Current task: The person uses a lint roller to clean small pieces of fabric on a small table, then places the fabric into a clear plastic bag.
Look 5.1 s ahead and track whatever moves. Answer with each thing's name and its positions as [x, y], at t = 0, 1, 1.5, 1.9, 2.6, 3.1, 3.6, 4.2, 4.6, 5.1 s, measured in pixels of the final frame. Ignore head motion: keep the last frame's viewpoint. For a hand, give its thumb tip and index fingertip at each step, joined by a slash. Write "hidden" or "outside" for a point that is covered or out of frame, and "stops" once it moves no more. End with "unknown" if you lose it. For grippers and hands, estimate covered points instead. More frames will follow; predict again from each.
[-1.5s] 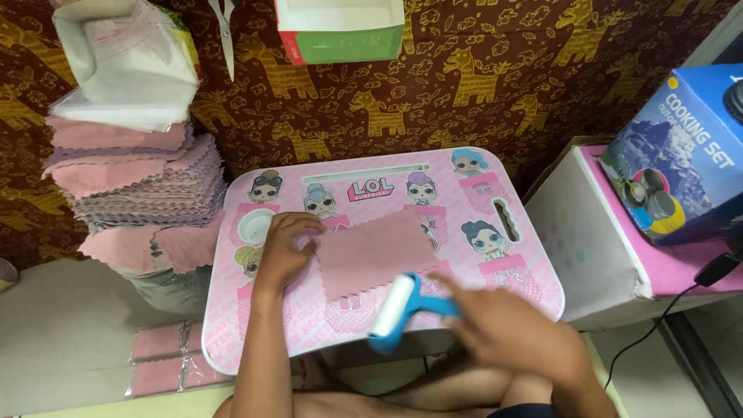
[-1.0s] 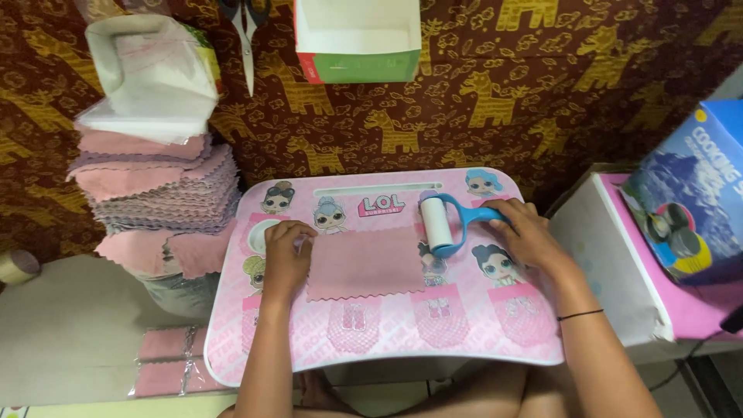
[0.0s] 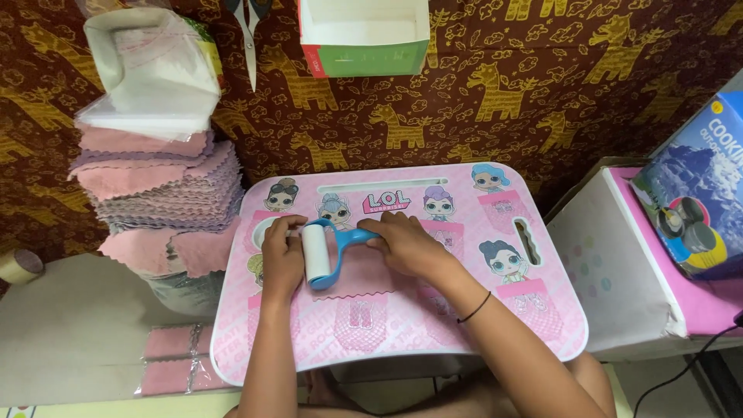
blue-handled lint roller: [332, 246] [470, 227] [470, 227] [470, 227] [470, 228] [450, 226] [354, 267] [433, 247] [467, 245] [378, 261]
pink and gray fabric piece: [362, 267] [372, 259] [367, 259] [355, 209] [390, 276] [385, 283] stops
left hand: [295, 238]/[309, 222] [313, 236]/[322, 223] [305, 232]/[317, 224] [300, 229]/[315, 224] [337, 274]/[347, 247] [318, 262]/[329, 242] [309, 264]/[320, 225] [322, 261]/[331, 245] [318, 256]/[329, 245] [312, 249]/[323, 245]
right hand: [370, 240]/[356, 233] [462, 217]/[436, 196] [373, 248]/[373, 230] [383, 212]/[369, 196] [504, 220]/[503, 204] [479, 216]/[485, 217] [365, 253]/[387, 254] [449, 231]/[465, 239] [484, 225]/[504, 234] [394, 244]/[411, 247]

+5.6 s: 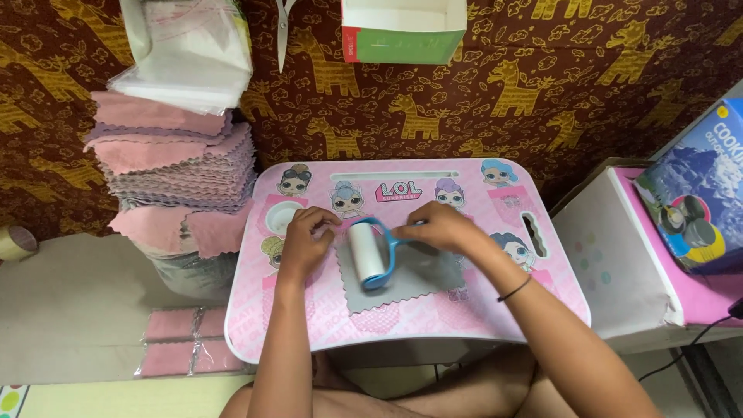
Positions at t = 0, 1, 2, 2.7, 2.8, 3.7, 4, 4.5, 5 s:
blue-handled lint roller: [381, 246] [430, 266] [485, 264] [376, 287] [372, 287] [484, 279] [464, 297] [444, 249] [436, 303]
left hand: [330, 235]/[342, 228] [341, 246]/[349, 233] [343, 244]/[350, 232] [343, 243]/[351, 231] [342, 243]/[351, 231] [340, 246]/[348, 233] [341, 246]/[349, 233] [342, 246]/[349, 233] [336, 253]/[349, 235]
right hand: [395, 235]/[407, 240] [444, 258]/[451, 256] [503, 254]/[507, 259] [389, 276]/[396, 278] [386, 276]/[394, 280] [518, 316]/[511, 278] [476, 337]/[474, 291] [457, 303]/[449, 261] [452, 344]/[445, 303]

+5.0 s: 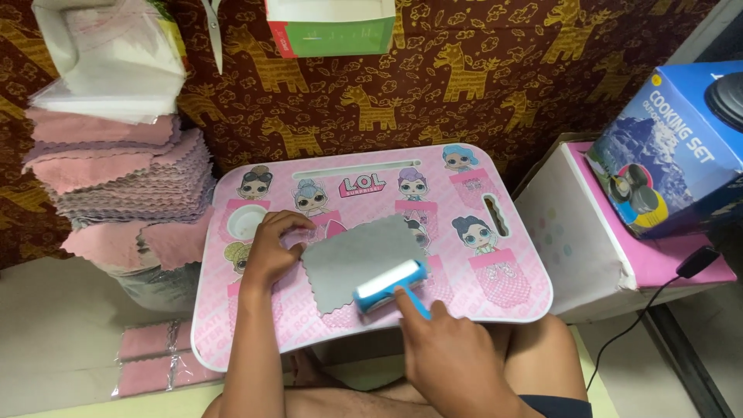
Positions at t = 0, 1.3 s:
blue-handled lint roller: [395, 290] [335, 272]
left hand: [301, 251]/[312, 231] [282, 227]/[292, 214]
right hand: [415, 329]/[406, 289] [349, 318]/[338, 271]

